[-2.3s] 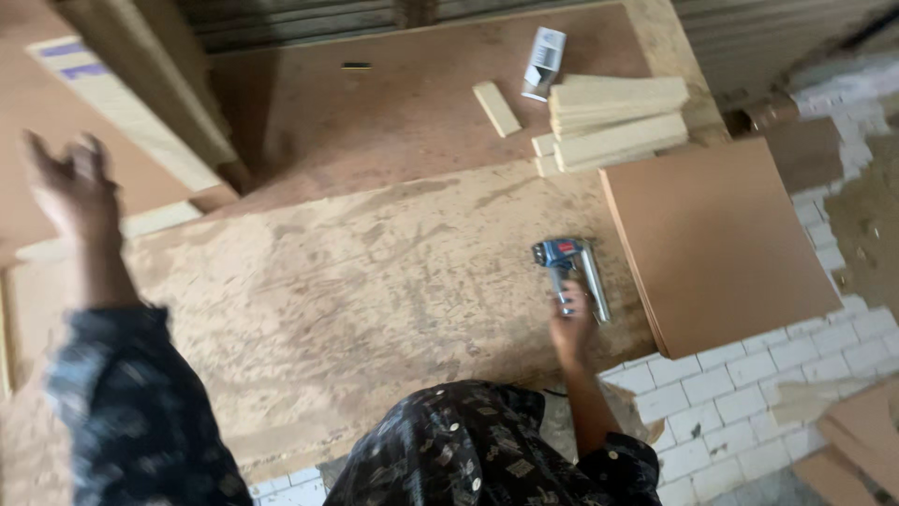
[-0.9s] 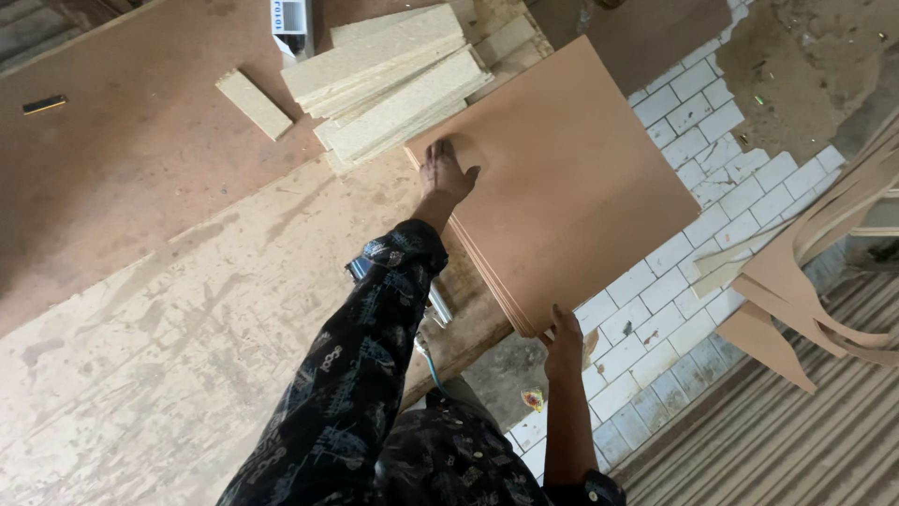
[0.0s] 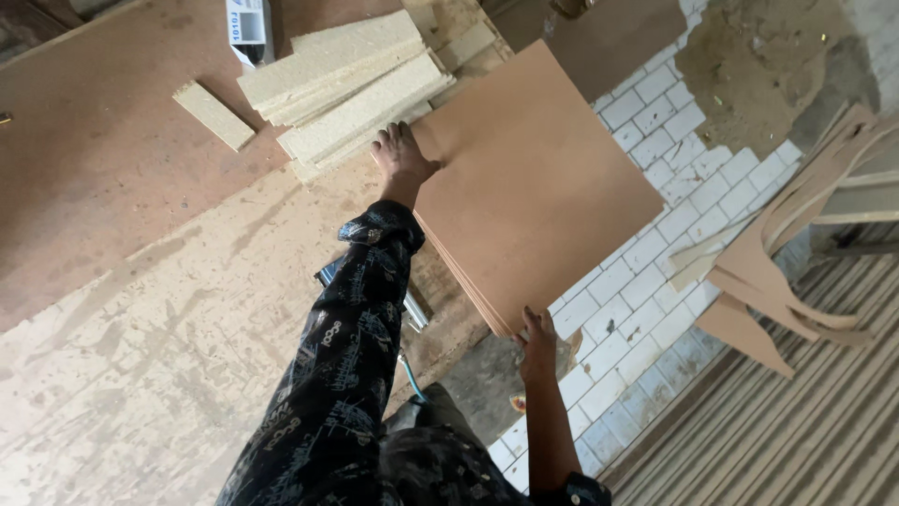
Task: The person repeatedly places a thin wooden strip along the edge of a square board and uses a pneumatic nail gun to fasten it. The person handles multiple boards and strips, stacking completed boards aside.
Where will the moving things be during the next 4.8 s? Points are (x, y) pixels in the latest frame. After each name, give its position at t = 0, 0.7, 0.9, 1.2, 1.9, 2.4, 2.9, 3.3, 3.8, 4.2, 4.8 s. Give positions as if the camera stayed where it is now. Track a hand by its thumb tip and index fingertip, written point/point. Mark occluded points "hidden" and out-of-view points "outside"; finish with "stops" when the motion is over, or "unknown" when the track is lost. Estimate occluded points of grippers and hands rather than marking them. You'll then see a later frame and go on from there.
blue pneumatic nail gun: (377, 292) (377, 292) (377, 292) (377, 292) (377, 292) (377, 292) (377, 292) (377, 292) (377, 292) (335, 268) (341, 321)
square brown board: (531, 186) (479, 181) hidden outside outside outside (28, 477) (40, 464) (34, 470) (41, 457) (15, 502)
thin pale wooden strip: (368, 108) (360, 110) (358, 111) (355, 112) (277, 438) (258, 448) (261, 448) (260, 440) hidden hidden hidden
left hand: (442, 169)/(397, 126) (378, 110)/(334, 111) outside outside outside outside outside outside outside (238, 480)/(210, 459) (218, 494)/(189, 464)
right hand: (528, 312)/(529, 306) (493, 336)/(482, 316) (391, 306)/(403, 264) (357, 101)/(335, 43) (296, 458)/(248, 435) (283, 349)/(264, 326) (331, 390)/(304, 358) (313, 396)/(301, 371) (312, 411)/(306, 380) (356, 312)/(349, 257) (342, 326)/(359, 301)

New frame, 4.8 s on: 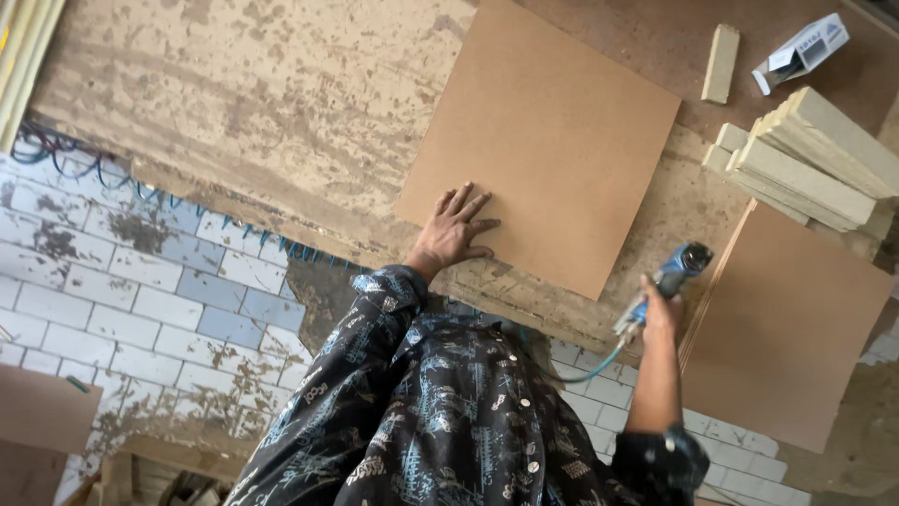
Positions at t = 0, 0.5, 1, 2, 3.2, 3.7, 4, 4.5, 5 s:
blue pneumatic nail gun: (670, 281) (524, 269) (551, 285) (685, 290) stops
square brown board: (539, 148) (544, 146) (541, 146) (489, 148) (488, 122) (502, 122) (503, 142) (513, 148) (526, 150)
thin pale wooden strip: (806, 181) (806, 181) (806, 181) (806, 181) (666, 249) (479, 276) (479, 276) (481, 272) hidden
left hand: (490, 257)/(496, 221) (487, 256)/(497, 219) (486, 253)/(496, 217) (489, 288)/(491, 289) (357, 199)/(339, 185) (362, 196)/(361, 187) (366, 221)/(359, 206) (408, 254)/(363, 202) (414, 239)/(373, 186)
right hand: (643, 278)/(659, 278) (519, 297)/(522, 286) (544, 311)/(546, 293) (535, 277)/(550, 262) (651, 266)/(659, 240) (566, 253)/(602, 239) (568, 282)/(590, 256) (548, 293)/(578, 276) (544, 293)/(574, 283)

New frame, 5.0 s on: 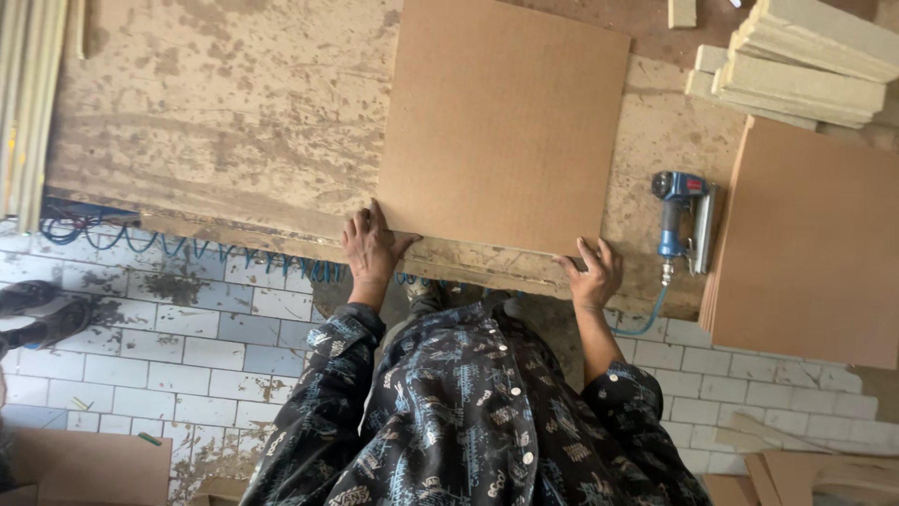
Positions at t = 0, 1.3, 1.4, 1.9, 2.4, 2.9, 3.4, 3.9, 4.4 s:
blue pneumatic nail gun: (681, 215) (685, 223) (686, 223) (500, 266) (530, 269) (668, 219) (691, 210) stops
square brown board: (503, 126) (508, 130) (506, 133) (499, 142) (500, 144) (494, 131) (454, 136) (448, 129) (458, 144)
thin pale wooden strip: (834, 28) (834, 28) (834, 28) (834, 28) (834, 28) (834, 28) (834, 28) (834, 28) (850, 77)
left hand: (419, 239)/(369, 199) (471, 260)/(462, 231) (469, 261)/(460, 235) (464, 266)/(451, 244) (460, 265)/(450, 242) (467, 263)/(446, 250) (492, 256)/(488, 258) (352, 203)/(332, 191) (354, 235)/(324, 222)
right hand: (556, 258)/(582, 241) (657, 244)/(699, 224) (652, 239)/(693, 227) (510, 286)/(510, 266) (543, 292)/(541, 267) (647, 242)/(675, 212) (529, 271)/(528, 259) (675, 196)/(685, 181) (826, 110)/(864, 53)

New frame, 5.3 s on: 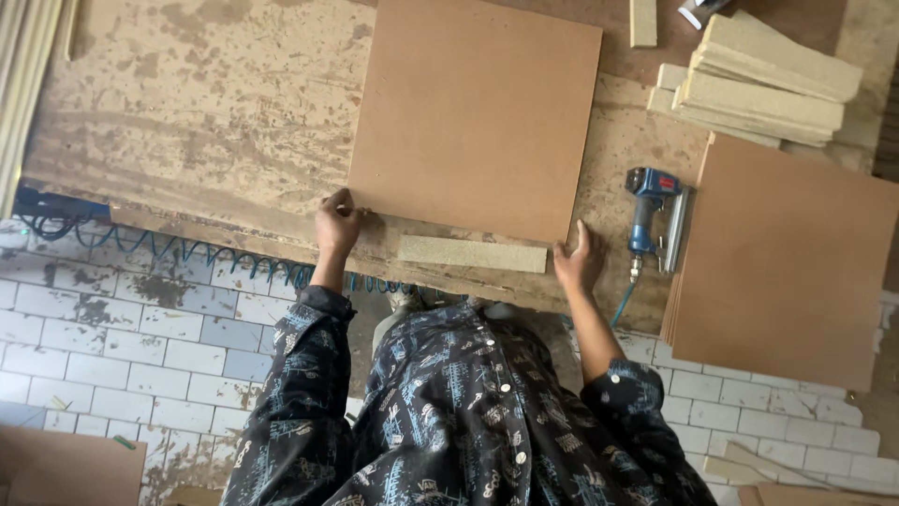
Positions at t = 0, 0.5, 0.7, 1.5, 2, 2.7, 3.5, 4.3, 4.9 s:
blue pneumatic nail gun: (655, 212) (655, 212) (655, 212) (655, 212) (655, 212) (548, 246) (505, 268) (658, 198) (658, 198)
square brown board: (476, 117) (476, 148) (483, 154) (482, 149) (486, 148) (466, 146) (465, 159) (476, 150) (431, 157)
left hand: (362, 210)/(350, 192) (398, 272)/(358, 234) (405, 264)/(363, 231) (402, 259)/(361, 236) (404, 255)/(359, 225) (452, 268)/(446, 226) (453, 274)/(448, 231) (483, 287)/(475, 278) (359, 246)/(363, 239)
right hand: (553, 244)/(577, 220) (552, 280)/(569, 249) (547, 279)/(567, 254) (548, 275)/(566, 256) (600, 256)/(641, 241) (549, 279)/(556, 277) (524, 291)/(525, 266) (550, 232)/(582, 217) (600, 210)/(595, 207)

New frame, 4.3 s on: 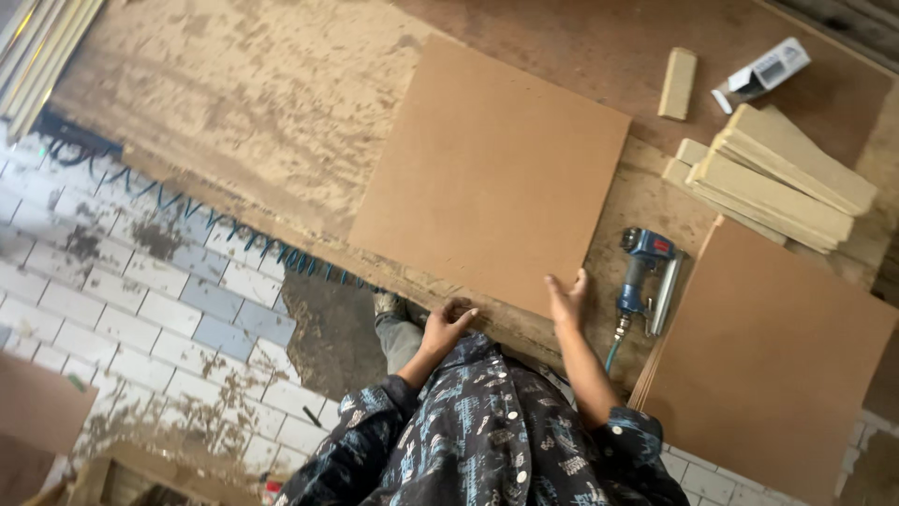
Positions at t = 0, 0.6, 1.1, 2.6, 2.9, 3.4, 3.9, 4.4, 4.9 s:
blue pneumatic nail gun: (646, 274) (646, 274) (646, 274) (646, 274) (646, 274) (646, 274) (646, 274) (646, 274) (647, 245)
square brown board: (493, 179) (453, 175) (478, 149) (505, 138) (500, 152) (500, 156) (504, 151) (500, 152) (484, 145)
thin pale wooden strip: (804, 157) (804, 157) (788, 172) (468, 261) (473, 267) (474, 271) hidden hidden hidden
left hand: (475, 311)/(468, 301) (363, 247)/(368, 240) (374, 197)/(350, 172) (380, 221)/(372, 189) (395, 253)/(374, 209) (401, 255)/(388, 226) (403, 243)/(386, 226) (404, 248)/(390, 221) (459, 258)/(453, 231)
right hand: (550, 271)/(582, 262) (601, 259)/(597, 255) (751, 204)/(790, 171) (535, 296)/(563, 264) (536, 301)/(563, 280) (545, 294)/(563, 283) (542, 290)/(564, 283) (540, 300)/(572, 283) (619, 264)/(660, 236)

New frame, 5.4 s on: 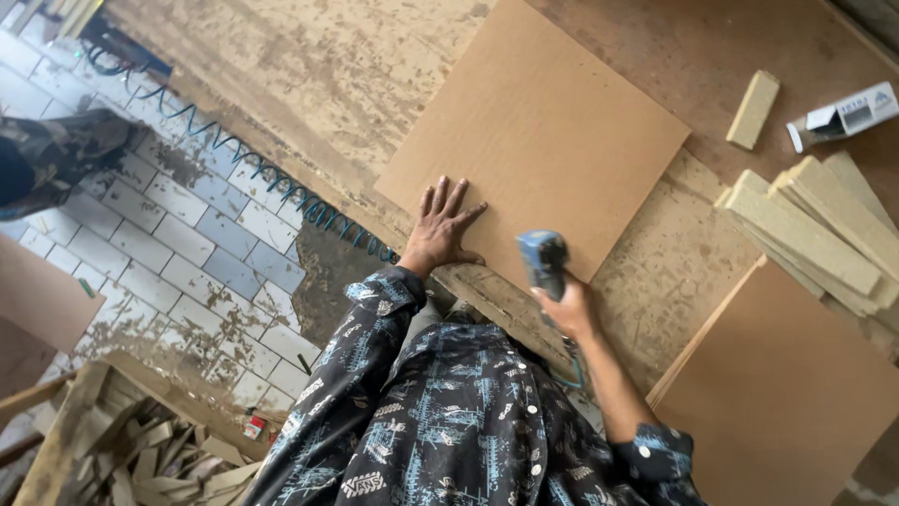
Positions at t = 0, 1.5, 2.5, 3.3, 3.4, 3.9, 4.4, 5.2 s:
blue pneumatic nail gun: (545, 267) (684, 291) (690, 333) stops
square brown board: (534, 159) (543, 162) (360, 113) outside outside outside stops
square brown board: (787, 401) (787, 401) (787, 401) (787, 401) (787, 401) (787, 401) (865, 481) outside
thin pale wooden strip: (805, 239) (805, 239) (805, 239) (805, 239) (805, 239) (805, 239) (805, 239) (760, 253)
left hand: (478, 266)/(485, 203) (487, 288)/(463, 254) (331, 189)/(335, 198) outside outside (427, 88)/(421, 68) (590, 242)/(607, 216) (647, 211)/(681, 189)
right hand: (538, 292)/(547, 283) (652, 301)/(691, 288) (462, 238)/(472, 212) (465, 211)/(468, 198) (460, 216)/(465, 202) (579, 389)/(581, 395) (661, 436)/(661, 454) outside

